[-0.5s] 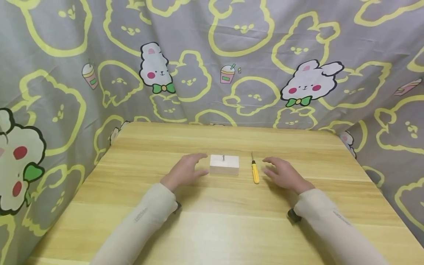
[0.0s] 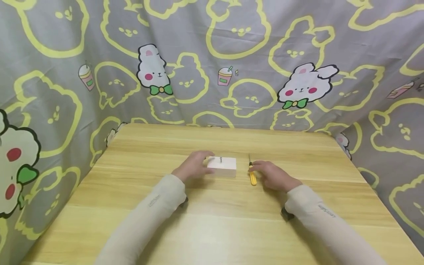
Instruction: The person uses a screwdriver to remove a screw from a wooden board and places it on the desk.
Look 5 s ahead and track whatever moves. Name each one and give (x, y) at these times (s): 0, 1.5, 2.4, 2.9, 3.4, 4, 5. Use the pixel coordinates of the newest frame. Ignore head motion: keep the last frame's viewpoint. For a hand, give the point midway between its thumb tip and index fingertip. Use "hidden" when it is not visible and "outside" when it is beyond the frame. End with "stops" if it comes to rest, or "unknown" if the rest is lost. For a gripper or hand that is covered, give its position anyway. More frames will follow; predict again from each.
yellow-handled screwdriver: (252, 172) (253, 147) (245, 138) (233, 137) (228, 136) stops
right hand: (259, 174) (254, 147) (250, 129) (238, 127) (228, 130) stops

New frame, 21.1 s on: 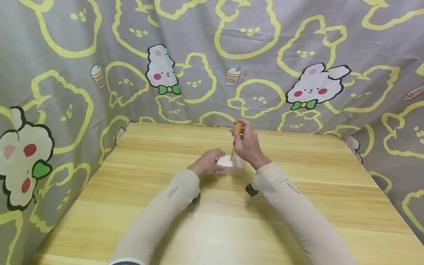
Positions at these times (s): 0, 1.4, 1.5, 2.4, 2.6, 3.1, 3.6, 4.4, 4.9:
yellow-handled screwdriver: (237, 134) (237, 134) (238, 134) (238, 133) (239, 132) (244, 131) (254, 135) (262, 145) (263, 148)
right hand: (237, 126) (237, 124) (237, 124) (237, 124) (238, 124) (242, 128) (252, 134) (259, 144) (260, 147)

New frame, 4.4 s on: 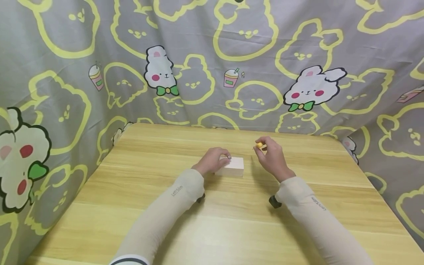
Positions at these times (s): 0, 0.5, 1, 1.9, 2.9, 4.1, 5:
yellow-handled screwdriver: (260, 146) (261, 149) (262, 148) (263, 152) (263, 157) (264, 162) (262, 165)
small dark metal screw: (229, 159) (229, 159) (230, 158) (218, 155) (208, 156) (208, 156) hidden
left hand: (231, 160) (231, 160) (232, 159) (219, 153) (208, 156) (203, 166) (202, 169)
right hand: (257, 145) (258, 148) (259, 147) (260, 151) (261, 157) (268, 163) (262, 169)

